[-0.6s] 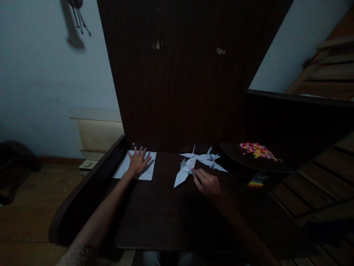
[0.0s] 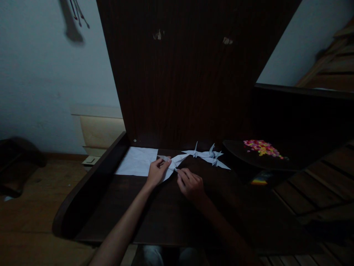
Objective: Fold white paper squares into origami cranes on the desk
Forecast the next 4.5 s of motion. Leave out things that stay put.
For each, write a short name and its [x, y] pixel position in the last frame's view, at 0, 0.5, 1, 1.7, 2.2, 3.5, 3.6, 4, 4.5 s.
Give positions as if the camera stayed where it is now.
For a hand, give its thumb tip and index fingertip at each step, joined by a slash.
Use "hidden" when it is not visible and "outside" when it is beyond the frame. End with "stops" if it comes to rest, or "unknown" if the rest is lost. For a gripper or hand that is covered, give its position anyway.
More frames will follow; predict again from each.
white origami crane paper: [173, 165] [173, 166] [175, 171] [175, 172] [172, 164] [183, 162] [182, 165] [180, 167] [179, 165]
left hand: [171, 161]/[171, 159] [168, 160]/[169, 160] [177, 175]/[180, 164] [170, 169]/[171, 168] [165, 161]/[165, 167] [166, 180]/[176, 162] [163, 173]/[175, 162] [178, 177]/[175, 164] [178, 177]/[174, 164]
right hand: [180, 176]/[175, 171] [181, 170]/[182, 171] [180, 174]/[177, 175] [186, 170]/[189, 166] [183, 168]/[183, 166] [189, 175]/[190, 176] [189, 174]/[190, 176] [192, 174]/[189, 177] [183, 179]/[185, 172]

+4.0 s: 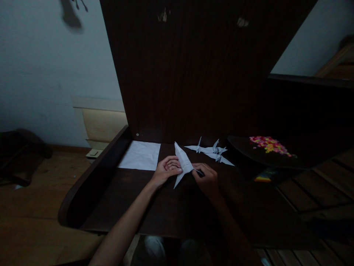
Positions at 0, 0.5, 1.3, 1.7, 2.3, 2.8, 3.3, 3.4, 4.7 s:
white origami crane paper: [184, 163] [182, 160] [181, 159] [179, 159] [181, 164] [180, 165] [177, 166] [178, 165] [181, 165]
left hand: [181, 172]/[178, 160] [182, 173]/[177, 159] [181, 168]/[176, 165] [177, 166]/[175, 166] [181, 170]/[178, 165] [182, 173]/[179, 169] [182, 176]/[177, 167] [182, 177]/[177, 163] [183, 176]/[185, 167]
right hand: [195, 169]/[192, 172] [186, 174]/[188, 167] [189, 168]/[191, 170] [187, 173]/[181, 170] [192, 169]/[189, 164] [189, 171]/[186, 162] [188, 173]/[181, 167] [188, 173]/[181, 165] [191, 168]/[186, 166]

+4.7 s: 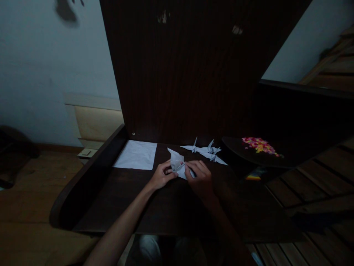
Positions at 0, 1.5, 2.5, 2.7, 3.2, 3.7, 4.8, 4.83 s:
white origami crane paper: [178, 164] [176, 163] [174, 161] [176, 160] [177, 162] [178, 163] [176, 175] [176, 175]
left hand: [179, 175]/[182, 166] [170, 163]/[170, 161] [168, 164]/[168, 159] [171, 165]/[169, 155] [171, 166]/[168, 157] [171, 165]/[172, 155] [173, 173]/[177, 168] [172, 172]/[176, 169]
right hand: [187, 167]/[183, 165] [179, 177]/[172, 174] [176, 165]/[179, 161] [181, 161]/[183, 157] [192, 160]/[189, 158] [191, 166]/[187, 163] [187, 174]/[182, 173] [187, 174]/[183, 173]

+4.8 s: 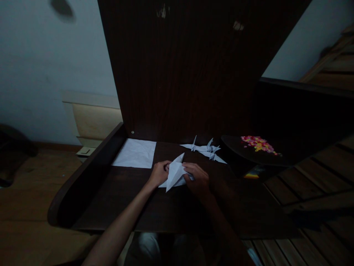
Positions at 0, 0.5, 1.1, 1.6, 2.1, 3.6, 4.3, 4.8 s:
white origami crane paper: [175, 174] [180, 170] [185, 164] [173, 162] [143, 134] [135, 153] stops
left hand: [171, 171]/[175, 167] [173, 163]/[171, 165] [168, 157]/[164, 159] [158, 151]/[156, 154] [140, 154]/[145, 149] [148, 155]/[138, 146] [151, 154]/[143, 145] [150, 153]/[143, 145]
right hand: [186, 172]/[182, 171] [196, 165]/[194, 164] [201, 163]/[202, 163] [197, 165]/[196, 162] [196, 168]/[195, 168] [194, 169]/[193, 168] [193, 152]/[195, 146] [195, 148]/[193, 146]

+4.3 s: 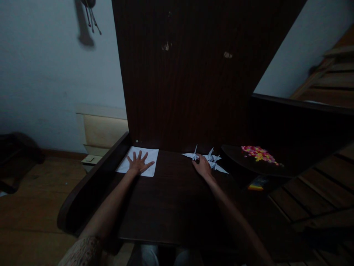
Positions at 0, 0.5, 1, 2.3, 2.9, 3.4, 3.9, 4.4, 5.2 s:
white origami crane: [195, 156] [194, 156] [189, 162] [176, 164] [174, 166] [177, 168] [176, 168] [176, 165] [181, 170]
left hand: [153, 162]/[146, 153] [152, 161]/[146, 153] [152, 161]/[145, 152] [173, 163]/[172, 160] [173, 163]/[173, 162] [176, 166]/[173, 161] [176, 166]/[173, 160] [172, 161]/[174, 164] [180, 173]/[181, 166]
right hand: [194, 161]/[196, 155] [196, 157]/[195, 155] [198, 165]/[196, 161] [182, 174]/[179, 177] [184, 173]/[182, 171] [180, 179]/[182, 172] [182, 174]/[184, 176] [186, 172]/[187, 173] [183, 175]/[185, 167]

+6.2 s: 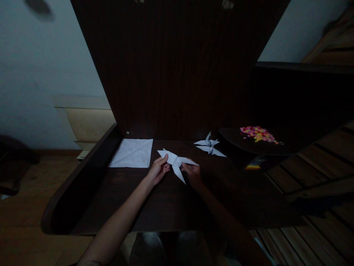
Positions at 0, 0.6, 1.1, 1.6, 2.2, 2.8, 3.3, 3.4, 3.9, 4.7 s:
white origami crane: [176, 162] [176, 155] [179, 158] [183, 162] [182, 158] [181, 158] [180, 158] [180, 157] [183, 158] [177, 156]
left hand: [170, 155]/[170, 160] [171, 159]/[172, 157] [172, 168]/[180, 163] [176, 172]/[183, 168] [177, 168]/[179, 163] [173, 168]/[179, 163] [173, 164]/[176, 161] [173, 163]/[176, 161] [178, 169]/[181, 166] [173, 160]/[174, 159]
right hand: [181, 163]/[180, 162] [187, 157]/[182, 161] [188, 157]/[183, 159] [189, 158]/[188, 159] [183, 162]/[185, 165] [184, 161]/[185, 163] [184, 160]/[185, 163] [183, 161]/[185, 163] [188, 162]/[188, 159] [180, 164]/[182, 157]

